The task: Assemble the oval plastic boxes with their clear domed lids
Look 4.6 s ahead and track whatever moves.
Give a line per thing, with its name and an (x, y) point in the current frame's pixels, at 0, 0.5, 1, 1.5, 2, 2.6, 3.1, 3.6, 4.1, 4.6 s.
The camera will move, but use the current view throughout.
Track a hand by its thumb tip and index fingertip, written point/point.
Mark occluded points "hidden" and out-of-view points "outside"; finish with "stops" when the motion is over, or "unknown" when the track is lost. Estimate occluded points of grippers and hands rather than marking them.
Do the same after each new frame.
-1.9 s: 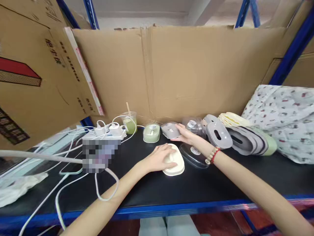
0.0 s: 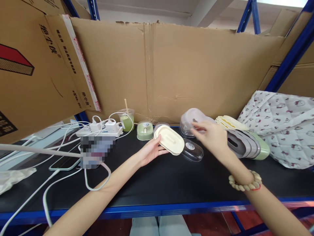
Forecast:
cream oval base: (170, 140) (155, 133) (169, 146) (170, 139) (165, 141) hidden hidden hidden hidden hidden
grey slotted oval shell: (197, 121) (166, 133) (170, 147) (171, 138) (166, 138) (167, 140) (168, 142) (167, 142) (180, 132) (162, 128)
clear domed lid: (192, 150) (192, 150) (192, 150) (192, 150) (190, 147) (168, 139) (168, 139) (167, 139) (181, 125) (163, 123)
left hand: (163, 134)/(168, 133) (159, 129)/(165, 133) (161, 136)/(163, 135) (170, 142)/(168, 140) (161, 138)/(163, 138) (166, 136)/(167, 132) (168, 141)/(168, 137) (163, 136)/(168, 137) (156, 133)/(154, 125) (154, 139)/(153, 128)
right hand: (192, 128)/(189, 125) (163, 142)/(159, 141) (170, 136)/(167, 132) (177, 127)/(173, 128) (182, 154)/(183, 137) (170, 136)/(169, 130) (169, 134)/(171, 127) (165, 141)/(166, 134) (185, 120)/(180, 122) (166, 118)/(163, 119)

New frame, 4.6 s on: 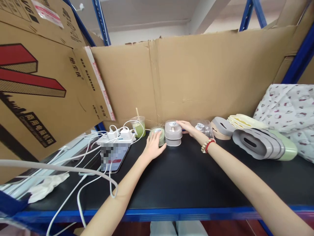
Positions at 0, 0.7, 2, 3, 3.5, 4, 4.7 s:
cream oval base: hidden hidden (243, 116) (181, 152) (171, 144) (171, 146) (181, 150)
grey slotted oval shell: (249, 143) (249, 143) (249, 143) (245, 141) (198, 136) (194, 157) (183, 149)
left hand: (165, 143)/(164, 133) (169, 143)/(172, 131) (177, 150)/(181, 152) (180, 140)/(179, 143) (167, 134)/(172, 138) (165, 132)/(171, 138) (170, 135)/(178, 139)
right hand: (175, 121)/(172, 123) (203, 127)/(202, 121) (242, 123)/(241, 120) (250, 132)/(242, 131) (198, 129)/(193, 123) (189, 151)/(188, 146) (186, 140)/(192, 144)

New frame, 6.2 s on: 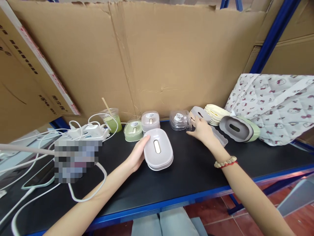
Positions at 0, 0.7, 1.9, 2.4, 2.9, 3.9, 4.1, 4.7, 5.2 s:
cream oval base: (158, 148) (164, 145) hidden hidden hidden hidden hidden hidden hidden
grey slotted oval shell: (158, 149) (165, 146) (163, 150) (163, 142) (161, 144) (159, 154) (159, 153) (158, 152) (159, 146)
clear domed lid: (191, 122) (199, 105) (163, 147) (161, 139) (160, 139) (159, 147) (159, 146) (157, 146) (159, 143)
left hand: (150, 136)/(155, 136) (159, 142)/(161, 141) (156, 139)/(156, 134) (161, 141)/(161, 140) (156, 136)/(162, 137) (149, 135)/(160, 139) (146, 135)/(160, 139) (153, 134)/(159, 134) (156, 140)/(157, 134)
right hand: (189, 132)/(192, 118) (207, 109)/(203, 104) (159, 138)/(158, 135) (160, 136)/(161, 131) (162, 134)/(158, 135) (158, 163)/(154, 135) (158, 157)/(155, 134) (157, 160)/(154, 134) (162, 133)/(160, 133)

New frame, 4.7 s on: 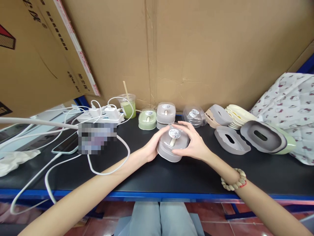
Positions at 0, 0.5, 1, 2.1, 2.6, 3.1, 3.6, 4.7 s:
grey slotted oval shell: (172, 145) (175, 139) (176, 135) (148, 114) stops
clear domed lid: (174, 139) (176, 136) (177, 132) (148, 109) stops
clear domed lid: hidden hidden hidden (196, 114) (196, 114) (195, 116) (212, 119) (208, 120)
left hand: (170, 126)/(175, 127) (174, 133)/(173, 127) (177, 138)/(175, 126) (150, 113)/(142, 107) (154, 119)/(141, 107) (154, 120)/(143, 103) (171, 138)/(175, 138) (171, 138)/(174, 140)
right hand: (170, 152)/(170, 126) (179, 126)/(175, 127) (181, 124)/(178, 122) (187, 125)/(185, 123) (185, 127)/(184, 126) (194, 124)/(199, 111) (223, 125)/(220, 121) (215, 122)/(215, 117)

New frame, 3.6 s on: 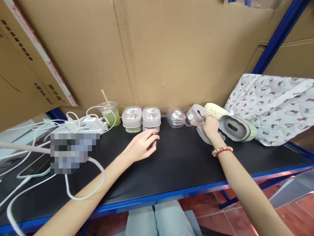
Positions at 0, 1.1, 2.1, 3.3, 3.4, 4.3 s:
grey slotted oval shell: (199, 112) (199, 113) (156, 115) (148, 139) (143, 137) (155, 147)
cream oval base: hidden (217, 109) (217, 109) hidden hidden (171, 143)
left hand: (154, 140)/(158, 140) (155, 140)/(158, 142) (147, 129)/(154, 124) (142, 132)/(146, 135) (137, 129)/(142, 131) (140, 138)/(147, 136)
right hand: (203, 122)/(200, 119) (196, 121)/(195, 115) (161, 132)/(154, 128) unknown

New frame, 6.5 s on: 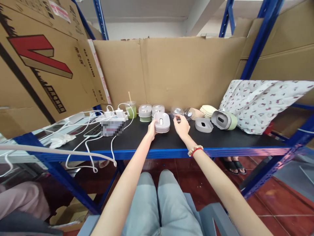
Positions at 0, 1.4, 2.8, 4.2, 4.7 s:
grey slotted oval shell: (161, 123) (164, 122) (163, 126) (167, 132) (163, 127)
clear domed lid: (189, 114) (182, 111) (163, 122) (167, 128) (163, 123)
right hand: (174, 119)/(172, 117) (181, 109)/(176, 107) (164, 121)/(166, 118) (167, 119)/(166, 120) (159, 132)/(161, 118)

